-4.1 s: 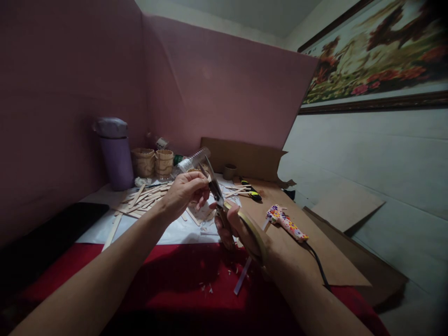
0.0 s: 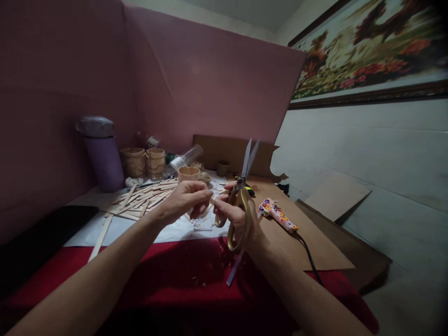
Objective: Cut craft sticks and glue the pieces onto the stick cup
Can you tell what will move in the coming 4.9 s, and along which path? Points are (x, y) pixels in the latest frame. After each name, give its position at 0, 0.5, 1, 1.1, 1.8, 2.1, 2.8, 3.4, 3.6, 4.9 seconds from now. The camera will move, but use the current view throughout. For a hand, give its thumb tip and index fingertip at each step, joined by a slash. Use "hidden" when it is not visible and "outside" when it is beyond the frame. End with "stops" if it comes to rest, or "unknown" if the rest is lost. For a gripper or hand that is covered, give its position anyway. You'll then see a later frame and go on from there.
gold-handled scissors: (240, 189) (246, 190) (217, 203) (215, 202) (215, 203) (215, 204) (215, 204) (238, 189) (239, 189) (216, 204)
small craft stick piece: (213, 198) (217, 197) (196, 172) (195, 172) (195, 173) (195, 173) (195, 172) (217, 193) (220, 194) (202, 175)
left hand: (214, 192)/(206, 204) (220, 194)/(215, 199) (197, 170)/(194, 175) (196, 169)/(193, 174) (200, 172)/(194, 178) (199, 172)/(193, 177) (199, 170)/(195, 176) (215, 203)/(216, 202) (217, 203)/(219, 203) (205, 174)/(198, 182)
right hand: (215, 198)/(226, 188) (220, 191)/(233, 186) (214, 203)/(205, 205) (209, 207)/(205, 208) (203, 209)/(204, 211) (206, 207)/(205, 213) (209, 204)/(206, 212) (221, 194)/(223, 185) (220, 198)/(224, 186) (216, 203)/(207, 209)

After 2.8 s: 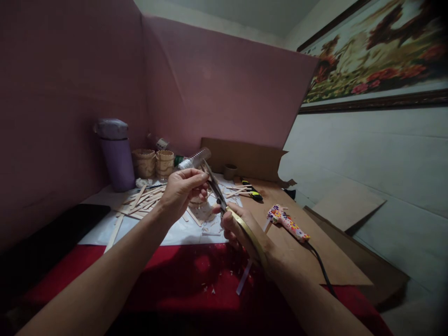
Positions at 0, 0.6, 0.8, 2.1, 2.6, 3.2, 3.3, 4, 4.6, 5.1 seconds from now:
gold-handled scissors: (227, 209) (250, 194) (251, 195) (229, 209) (228, 209) (228, 209) (227, 209) (248, 200) (255, 196) (254, 200)
small craft stick piece: (208, 175) (228, 198) (231, 199) (214, 179) (213, 180) (214, 181) (214, 181) (221, 191) (229, 199) (238, 203)
left hand: (212, 174)/(207, 179) (226, 208)/(227, 207) (228, 208)/(231, 207) (218, 178)/(210, 186) (217, 180)/(210, 188) (220, 181)/(214, 189) (220, 182)/(213, 190) (227, 188)/(221, 195) (232, 194)/(226, 203) (235, 208)/(239, 214)
right hand: (224, 209)/(217, 216) (233, 199)/(235, 190) (231, 203)/(235, 191) (232, 209)/(218, 214) (228, 208)/(217, 214) (223, 209)/(217, 216) (223, 209)/(217, 217) (227, 203)/(232, 195) (233, 201)/(240, 192) (237, 195)/(237, 196)

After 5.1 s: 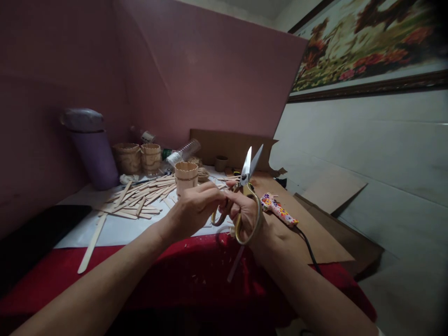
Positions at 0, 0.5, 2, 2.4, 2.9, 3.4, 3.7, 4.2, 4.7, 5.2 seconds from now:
gold-handled scissors: (242, 189) (243, 184) (216, 201) (215, 201) (214, 201) (213, 200) (215, 199) (238, 186) stops
small craft stick piece: (225, 194) (219, 196) (200, 171) (200, 171) (199, 172) (200, 173) (201, 174) (217, 192) stops
left hand: (223, 199)/(226, 205) (227, 195)/(216, 205) (204, 171)/(198, 177) (205, 171)/(198, 176) (206, 172)/(199, 177) (206, 172)/(199, 179) (207, 173)/(200, 179) (221, 189)/(214, 198) (218, 188)/(220, 192) (219, 187)/(214, 194)
right hand: (224, 186)/(226, 187) (222, 191)/(229, 181) (219, 198)/(205, 207) (213, 197)/(206, 208) (209, 201)/(204, 207) (205, 203)/(205, 212) (202, 203)/(206, 206) (218, 195)/(225, 184) (216, 194)/(221, 184) (218, 193)/(225, 180)

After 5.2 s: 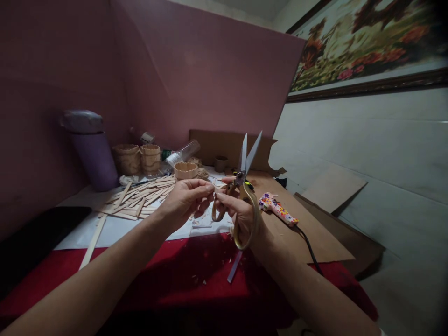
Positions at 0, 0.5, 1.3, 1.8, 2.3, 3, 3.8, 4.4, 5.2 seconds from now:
gold-handled scissors: (239, 185) (240, 185) (215, 197) (214, 198) (214, 199) (213, 200) (213, 201) (213, 200) (223, 196)
small craft stick piece: (215, 192) (218, 192) (201, 173) (199, 173) (197, 175) (198, 176) (199, 174) (199, 176) (198, 170)
left hand: (218, 187)/(213, 194) (221, 191)/(216, 196) (205, 174)/(198, 177) (204, 174)/(196, 178) (202, 176)/(196, 180) (201, 176)/(196, 181) (201, 175)/(197, 178) (203, 177)/(198, 182) (199, 174)/(196, 169)
right hand: (217, 193)/(224, 180) (216, 192)/(223, 181) (210, 195)/(202, 203) (207, 199)/(202, 203) (209, 200)/(209, 212) (205, 202)/(206, 212) (194, 209)/(204, 211) (198, 208)/(204, 209) (224, 201)/(223, 201)

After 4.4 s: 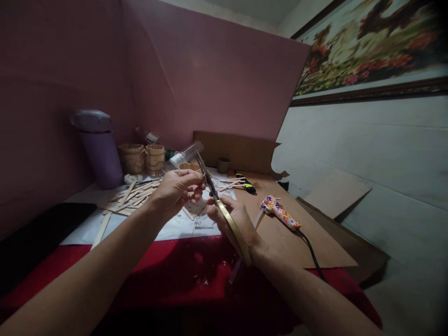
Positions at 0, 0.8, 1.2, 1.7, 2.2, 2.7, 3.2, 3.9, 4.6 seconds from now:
small craft stick piece: (204, 176) (203, 170) (205, 173) (206, 171) (211, 182) (209, 182) (215, 180) stops
craft stick cup: (190, 168) (190, 168) (190, 168) (190, 168) (190, 179) (188, 179) (204, 189) (205, 194) (201, 193)
left hand: (208, 177)/(202, 182) (204, 175)/(201, 170) (207, 176)/(204, 175) (190, 163)/(187, 163) (199, 185)/(172, 155) (202, 184)/(187, 163) (208, 180)/(209, 175) (212, 185)/(212, 180) (209, 181)/(207, 180)
right hand: (204, 207)/(208, 209) (227, 202)/(226, 202) (214, 185)/(213, 192) (207, 170)/(209, 177) (212, 181)/(212, 187) (212, 182)/(211, 187) (216, 177)/(220, 184) stops

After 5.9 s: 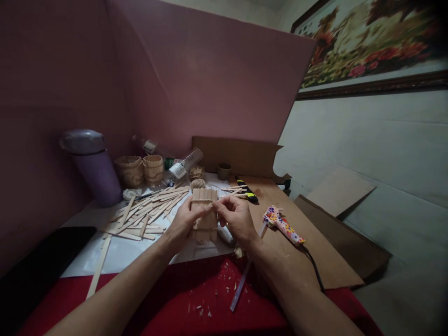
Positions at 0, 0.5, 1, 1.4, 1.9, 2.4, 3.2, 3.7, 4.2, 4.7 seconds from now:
gold-handled scissors: (227, 227) (227, 227) (227, 227) (227, 227) (227, 227) (227, 227) (227, 227) (222, 215) (226, 212) (227, 193)
small craft stick piece: (213, 203) (213, 203) (213, 203) (213, 204) (221, 198) (220, 198) (214, 206) stops
craft stick cup: (204, 215) (206, 212) (206, 211) (206, 211) (182, 186) (193, 194) stops
left hand: (212, 204)/(209, 197) (211, 203)/(216, 195) (210, 204)/(213, 194) (210, 203)/(210, 198) (191, 191)/(177, 174) (202, 204)/(190, 184) (217, 209)/(213, 212) (216, 208)/(210, 212) (215, 205)/(208, 207) (217, 207)/(209, 216)
right hand: (211, 201)/(217, 208) (215, 199)/(219, 206) (216, 200)/(221, 209) (216, 201)/(220, 209) (223, 196)/(228, 202) (223, 196)/(227, 202) (214, 202)/(219, 210) (226, 207)/(228, 212) (225, 211)/(230, 207) (216, 201)/(218, 191)

